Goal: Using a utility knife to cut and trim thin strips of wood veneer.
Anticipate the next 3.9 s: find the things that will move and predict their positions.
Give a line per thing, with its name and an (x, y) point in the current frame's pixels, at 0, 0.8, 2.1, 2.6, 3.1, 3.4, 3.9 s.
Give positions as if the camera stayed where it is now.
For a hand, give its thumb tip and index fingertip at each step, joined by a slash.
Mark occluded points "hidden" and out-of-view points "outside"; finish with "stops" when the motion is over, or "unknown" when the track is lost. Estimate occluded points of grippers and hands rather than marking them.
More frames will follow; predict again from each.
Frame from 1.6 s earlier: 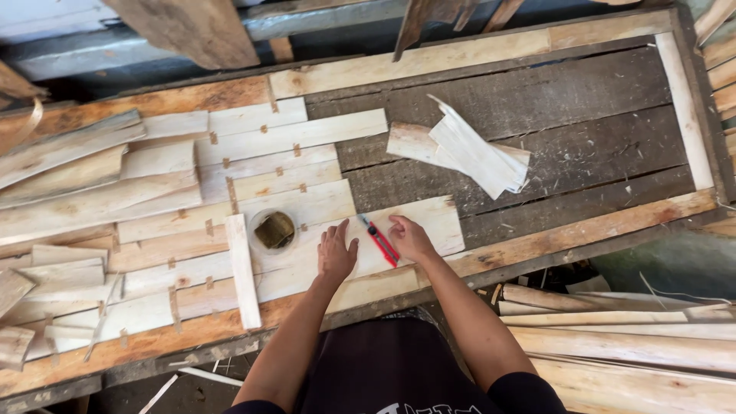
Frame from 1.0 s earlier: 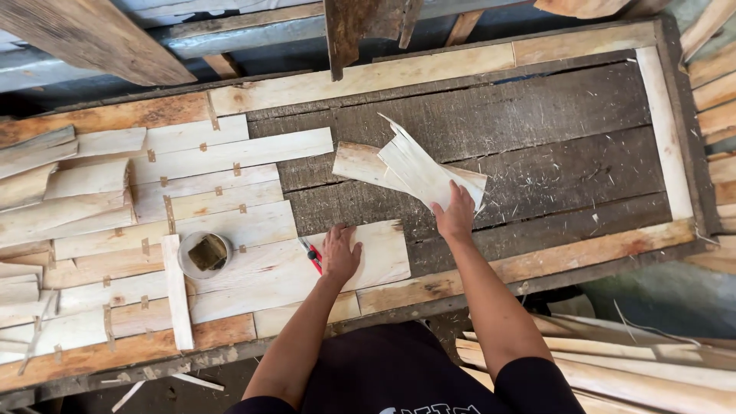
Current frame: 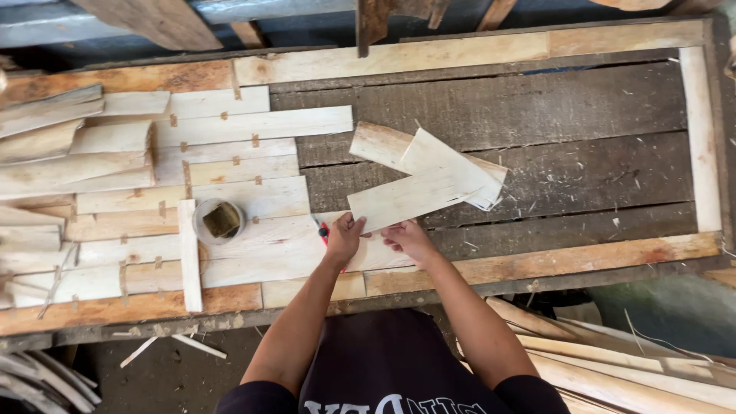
red utility knife: (323, 232) (323, 237) (396, 122) (398, 121) (394, 122) (391, 122) (403, 119)
pale veneer piece with a splintered tip: (405, 198) (304, 189) (311, 114) (312, 110) (309, 111) (309, 124) (326, 109)
left hand: (364, 217)/(358, 230) (263, 206)/(274, 203) (262, 134)/(268, 127) (268, 136)/(261, 125) (263, 125)/(264, 122) (265, 119)/(269, 123) (257, 130)/(250, 118)
right hand: (385, 230)/(387, 228) (324, 247)/(329, 239) (373, 123)/(377, 120) (371, 124)/(381, 114) (371, 125)/(376, 118) (371, 125)/(374, 116) (379, 118)/(385, 113)

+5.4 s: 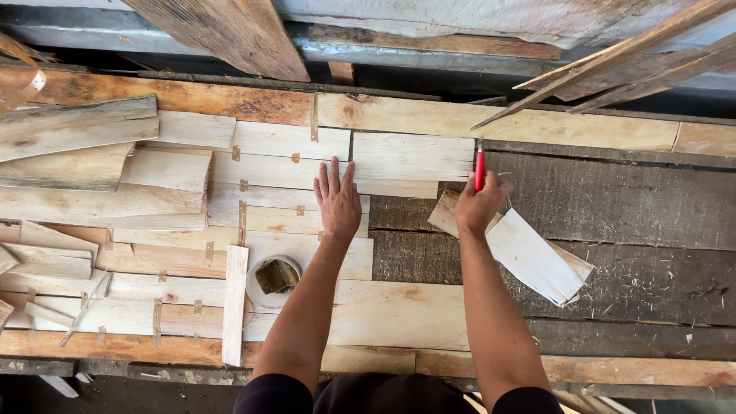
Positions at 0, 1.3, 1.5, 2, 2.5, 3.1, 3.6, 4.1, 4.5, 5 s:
red utility knife: (480, 169) (407, 135) stops
left hand: (353, 185)/(350, 162) (371, 176)/(350, 158) (370, 175)/(349, 157) (379, 179)/(351, 152) (375, 176)/(341, 151) (355, 165)/(340, 157) (356, 167)/(337, 153) (351, 166)/(333, 151) (352, 166)/(340, 154) (353, 165)/(343, 155)
right hand: (472, 172)/(477, 172) (417, 146)/(416, 122) (415, 146)/(416, 122) (412, 145)/(413, 123) (411, 146)/(413, 125) (411, 147)/(411, 124) stops

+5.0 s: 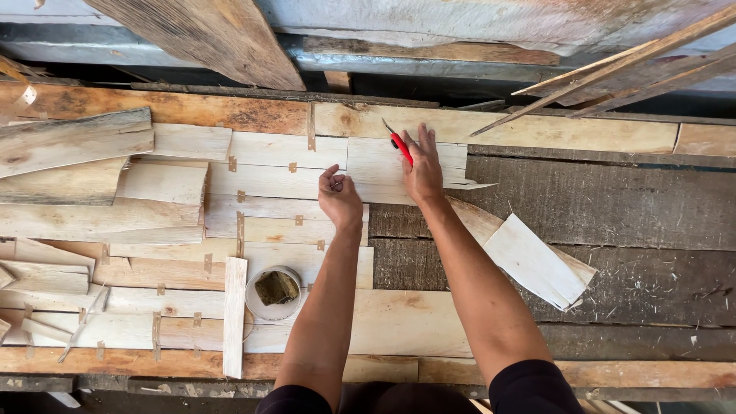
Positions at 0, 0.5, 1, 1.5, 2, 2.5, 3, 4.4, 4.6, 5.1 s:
red utility knife: (400, 144) (398, 145) (398, 145) (397, 145) (396, 147) (422, 137) (383, 170) (366, 172) stops
left hand: (349, 177)/(339, 167) (348, 178)/(340, 168) (349, 178)/(339, 168) (360, 186)/(353, 176) (398, 208)/(377, 175) stops
right hand: (402, 157)/(404, 131) (400, 155)/(402, 133) (400, 156)/(401, 133) (398, 157)/(398, 135) (399, 158)/(400, 135) (420, 150)/(418, 135) (388, 177)/(381, 161) (390, 172)/(369, 164) stops

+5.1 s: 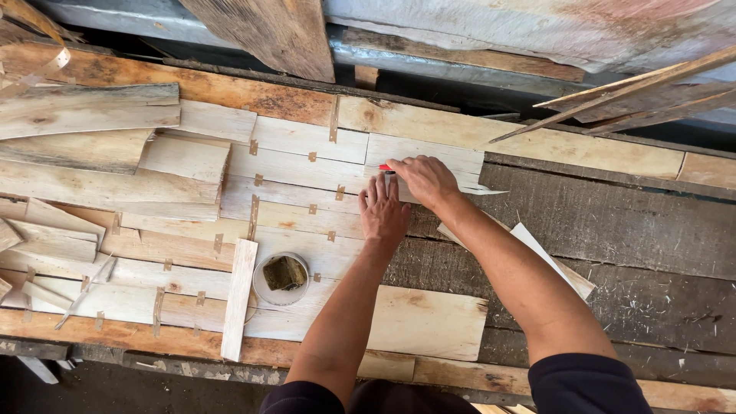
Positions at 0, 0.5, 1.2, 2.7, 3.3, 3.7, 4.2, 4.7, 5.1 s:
red utility knife: (385, 168) (388, 168) (403, 170) (430, 174) (441, 175) (445, 176) (444, 179) (464, 181) (511, 190)
right hand: (413, 168)/(391, 159) (417, 169)/(393, 159) (430, 172)/(407, 161) (461, 179)/(435, 165) (474, 183)/(446, 168) (480, 183)/(448, 168) (476, 186)/(448, 171) (498, 187)/(469, 173) (547, 196)/(517, 186)

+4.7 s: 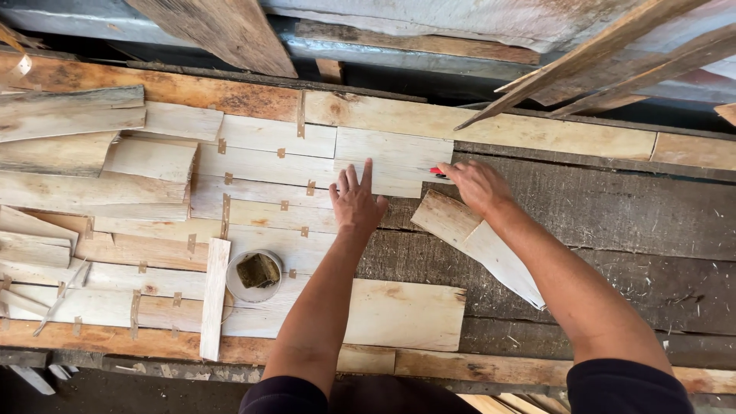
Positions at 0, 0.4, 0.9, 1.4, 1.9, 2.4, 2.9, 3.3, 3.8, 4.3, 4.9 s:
red utility knife: (437, 170) (485, 177) (436, 177) (417, 168) (417, 194) (463, 175) (455, 170) (452, 171) (450, 171) (452, 172) (431, 216)
narrow veneer offcut: hidden hidden hidden hidden (399, 194) (408, 209) (408, 209) (408, 209) (408, 209) (408, 209) (402, 203)
left hand: (379, 200)/(366, 158) (379, 199)/(367, 157) (380, 198)/(369, 155) (371, 192)/(369, 162) (368, 191)/(369, 158) (360, 193)/(368, 150) (366, 192)/(368, 150) stops
right hand: (470, 174)/(442, 162) (519, 181)/(490, 172) (434, 187)/(440, 179) (422, 178)/(427, 174) (428, 200)/(433, 192) (456, 180)/(459, 178) (447, 173)/(447, 171) (445, 174)/(448, 167) (443, 173)/(447, 166) (442, 174)/(446, 168) (420, 226)/(434, 210)

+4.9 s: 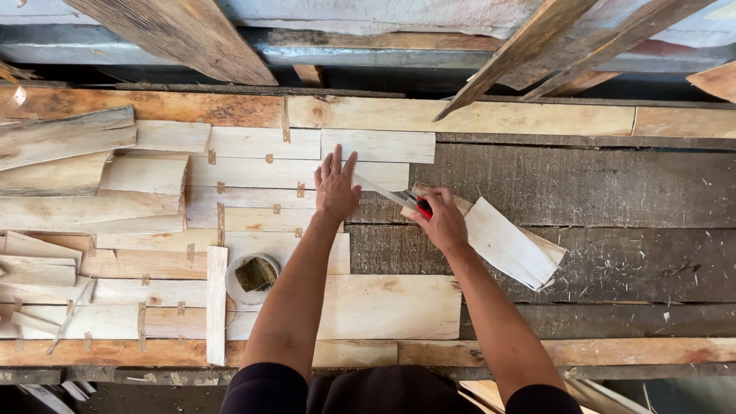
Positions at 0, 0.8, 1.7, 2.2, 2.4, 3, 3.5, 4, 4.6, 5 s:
red utility knife: (421, 207) (423, 252) (514, 249) (518, 246) (499, 251) (477, 231) (516, 239) (465, 300) (447, 293) (457, 299)
short pale veneer piece: (509, 243) (509, 243) (507, 263) (510, 276) (495, 293) (455, 301) (438, 297) (408, 287) (398, 300) (405, 310)
long brown-streaked veneer strip: (460, 207) (460, 207) (460, 207) (460, 207) (460, 207) (488, 241) (519, 255) (516, 260) stops
narrow veneer offcut: (391, 197) (386, 222) (407, 289) stops
left hand: (356, 188)/(352, 151) (334, 213)/(330, 200) (402, 303)/(393, 286) (411, 293)/(405, 286) (428, 287)/(411, 269) (398, 276)/(403, 277) (375, 273)/(385, 274) (351, 277)/(361, 271) (348, 288)/(357, 287) (356, 293)/(360, 295)
right hand: (411, 218)/(423, 201) (412, 260)/(412, 253) (486, 270)/(525, 235) (508, 255)/(521, 238) (495, 259)/(496, 248) (460, 256)/(483, 214) (492, 258)/(522, 231) (451, 277)/(448, 278) (433, 275)/(440, 282) (447, 277)/(449, 284)

